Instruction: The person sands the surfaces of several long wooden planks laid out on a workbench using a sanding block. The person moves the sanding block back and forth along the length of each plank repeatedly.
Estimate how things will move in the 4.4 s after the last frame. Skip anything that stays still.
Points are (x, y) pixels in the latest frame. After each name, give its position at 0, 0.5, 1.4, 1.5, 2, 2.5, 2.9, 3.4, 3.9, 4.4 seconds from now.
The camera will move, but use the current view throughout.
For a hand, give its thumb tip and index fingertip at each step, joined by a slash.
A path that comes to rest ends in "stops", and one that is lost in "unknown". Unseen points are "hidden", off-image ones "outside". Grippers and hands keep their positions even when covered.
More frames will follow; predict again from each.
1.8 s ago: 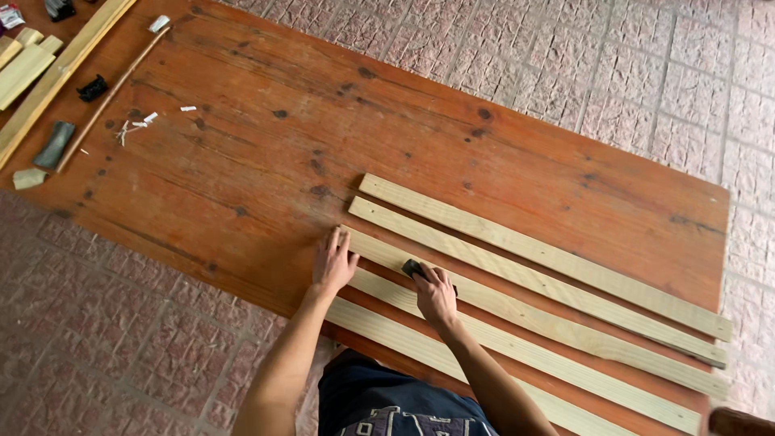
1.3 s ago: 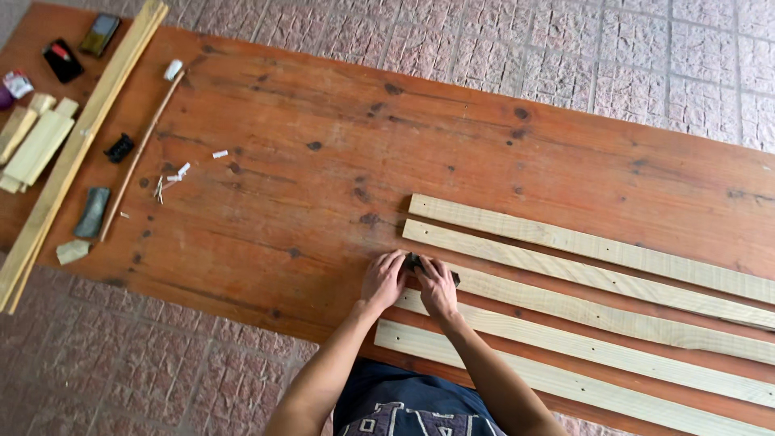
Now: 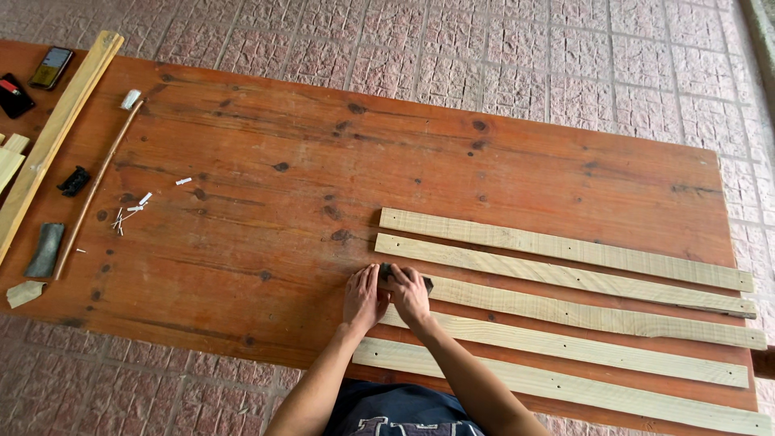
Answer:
dark sanding block: (404, 279) (422, 283) (419, 285) (422, 288) (432, 283) (441, 289) (433, 295) (434, 285) (448, 285) (454, 295)
left hand: (388, 297)/(378, 266) (390, 294)/(385, 273) (397, 299)/(391, 272) (399, 302)/(392, 273) (403, 298)/(396, 271) (409, 297)/(395, 275) (410, 302)/(396, 273) (409, 300)/(396, 273) (410, 299)/(397, 272) (420, 311)/(410, 284)
right hand: (394, 286)/(388, 278) (413, 292)/(406, 283) (407, 294)/(401, 285) (412, 298)/(404, 290) (422, 290)/(415, 282) (433, 299)/(426, 289) (427, 308)/(418, 296) (423, 292)/(417, 284) (437, 293)/(430, 283) (446, 306)/(437, 295)

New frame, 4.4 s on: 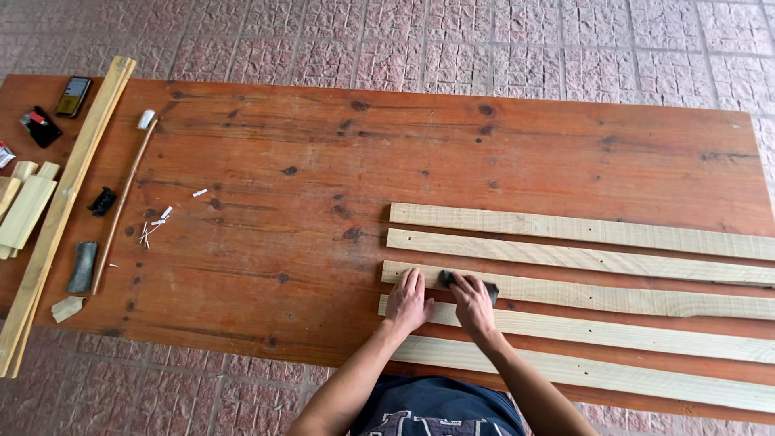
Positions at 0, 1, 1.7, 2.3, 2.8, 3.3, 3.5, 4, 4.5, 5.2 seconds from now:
dark sanding block: (467, 285) (469, 277) (479, 279) (495, 284) (492, 294) (493, 294) (504, 296) (495, 287) (507, 284) (510, 285)
left hand: (433, 302)/(422, 276) (437, 302)/(425, 273) (427, 297)/(434, 276) (443, 302)/(436, 276) (457, 303)/(454, 279) (458, 304)/(455, 279) (465, 304)/(458, 281) (471, 301)/(460, 280) (479, 299)/(461, 281) (481, 315)/(460, 281)
right hand: (459, 295)/(449, 285) (457, 284)/(451, 277) (467, 286)/(461, 277) (487, 293)/(477, 282) (486, 305)/(475, 294) (485, 305)/(474, 295) (499, 306)/(486, 298) (489, 298)/(476, 290) (501, 295)/(489, 285) (503, 295)/(492, 284)

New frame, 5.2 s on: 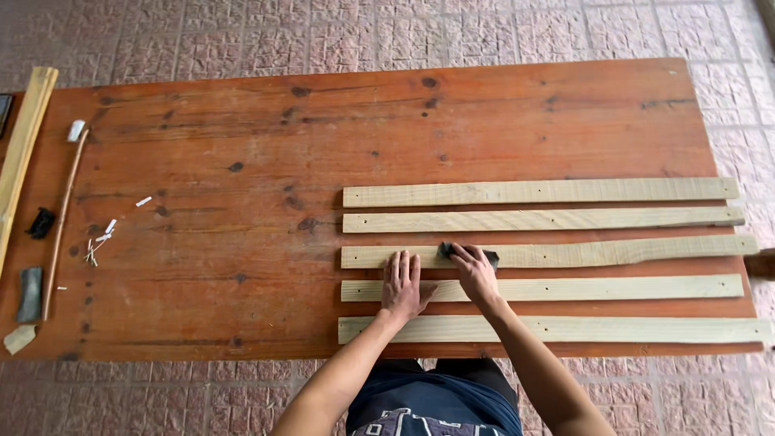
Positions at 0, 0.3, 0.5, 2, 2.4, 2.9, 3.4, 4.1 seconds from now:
dark sanding block: (467, 254) (457, 259) (459, 263) (479, 264) (469, 257) (483, 262) (473, 263) (485, 266)
left hand: (439, 287)/(416, 257) (436, 286)/(416, 256) (436, 285)/(415, 256) (447, 278)/(432, 255) (443, 279)/(432, 256) (442, 282)/(432, 257) (441, 285)/(432, 259) (451, 286)/(445, 261)
right hand: (462, 265)/(450, 256) (451, 268)/(438, 259) (455, 275)/(443, 265) (474, 274)/(463, 264) (460, 266)/(450, 259) (477, 275)/(466, 265) (467, 276)/(455, 267) (479, 278)/(468, 270)

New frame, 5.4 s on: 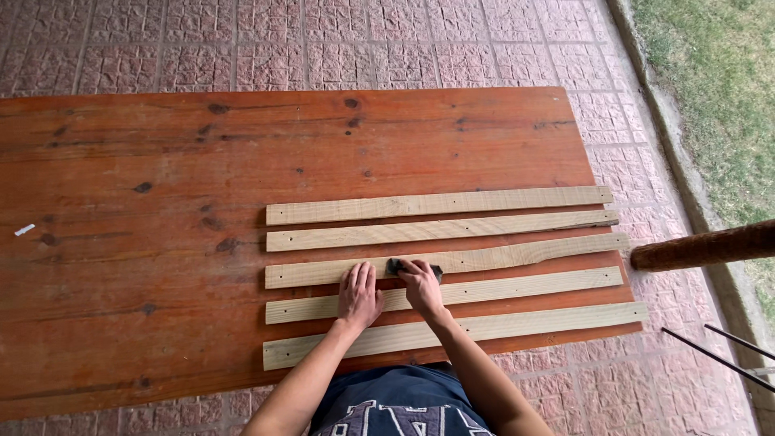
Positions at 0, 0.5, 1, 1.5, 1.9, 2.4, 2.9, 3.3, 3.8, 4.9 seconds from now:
dark sanding block: (414, 269) (426, 267) (432, 268) (419, 271) (432, 264) (435, 271) (427, 265) (439, 272) (424, 269) (446, 265)
left hand: (379, 293)/(374, 268) (397, 295)/(384, 267) (400, 295)/(385, 266) (402, 294)/(387, 265) (406, 293)/(387, 266) (406, 291)/(388, 265) (407, 291)/(388, 265) (407, 291)/(388, 265) (406, 292)/(388, 265) (424, 285)/(400, 262)
right hand: (408, 280)/(397, 274) (421, 277)/(410, 268) (431, 279)/(418, 270) (417, 283)/(404, 273) (428, 275)/(417, 265) (433, 282)/(420, 275) (423, 275)/(412, 267) (438, 283)/(425, 275) (421, 281)/(410, 273) (443, 275)/(432, 271)

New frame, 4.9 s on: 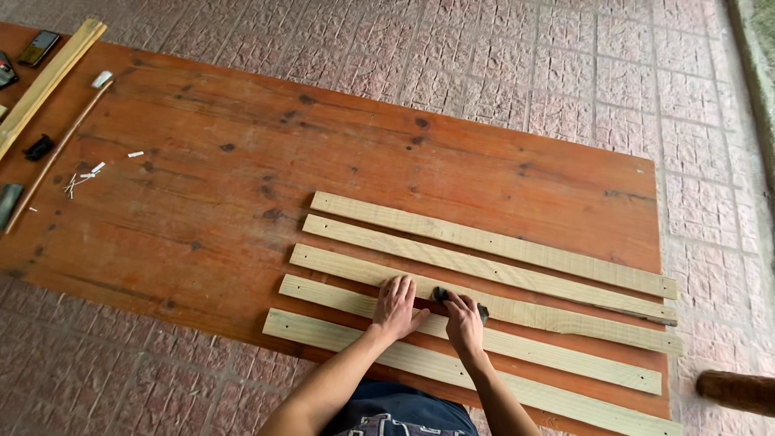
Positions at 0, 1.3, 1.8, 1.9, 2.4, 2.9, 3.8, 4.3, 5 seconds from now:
dark sanding block: (460, 303) (467, 309) (457, 311) (465, 313) (464, 304) (478, 308) (472, 306) (488, 308) (492, 315)
left hand: (429, 313)/(414, 283) (433, 311)/(426, 285) (435, 315)/(426, 285) (439, 314)/(426, 286) (447, 319)/(433, 285) (450, 327)/(440, 292) stops
right hand: (453, 312)/(444, 304) (461, 318)/(451, 308) (451, 319)/(441, 309) (459, 321)/(449, 311) (456, 309)/(446, 300) (469, 314)/(461, 306) (466, 314)/(455, 304) (480, 315)/(471, 307) (485, 320)/(475, 312)

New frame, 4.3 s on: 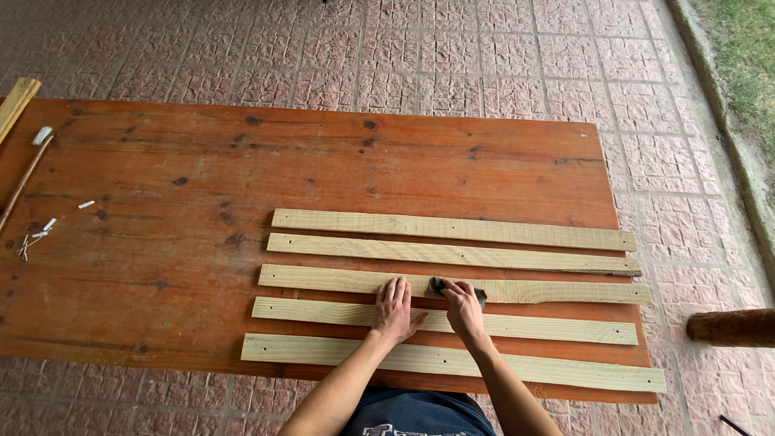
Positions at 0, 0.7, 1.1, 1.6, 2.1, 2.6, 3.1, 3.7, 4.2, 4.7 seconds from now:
left hand: (428, 317)/(407, 285) (427, 316)/(413, 285) (428, 314)/(413, 285) (429, 313)/(413, 285) (430, 313)/(413, 285) (430, 313)/(413, 285) (429, 314)/(413, 285) (430, 314)/(413, 285) (431, 314)/(413, 284) (443, 317)/(428, 289)

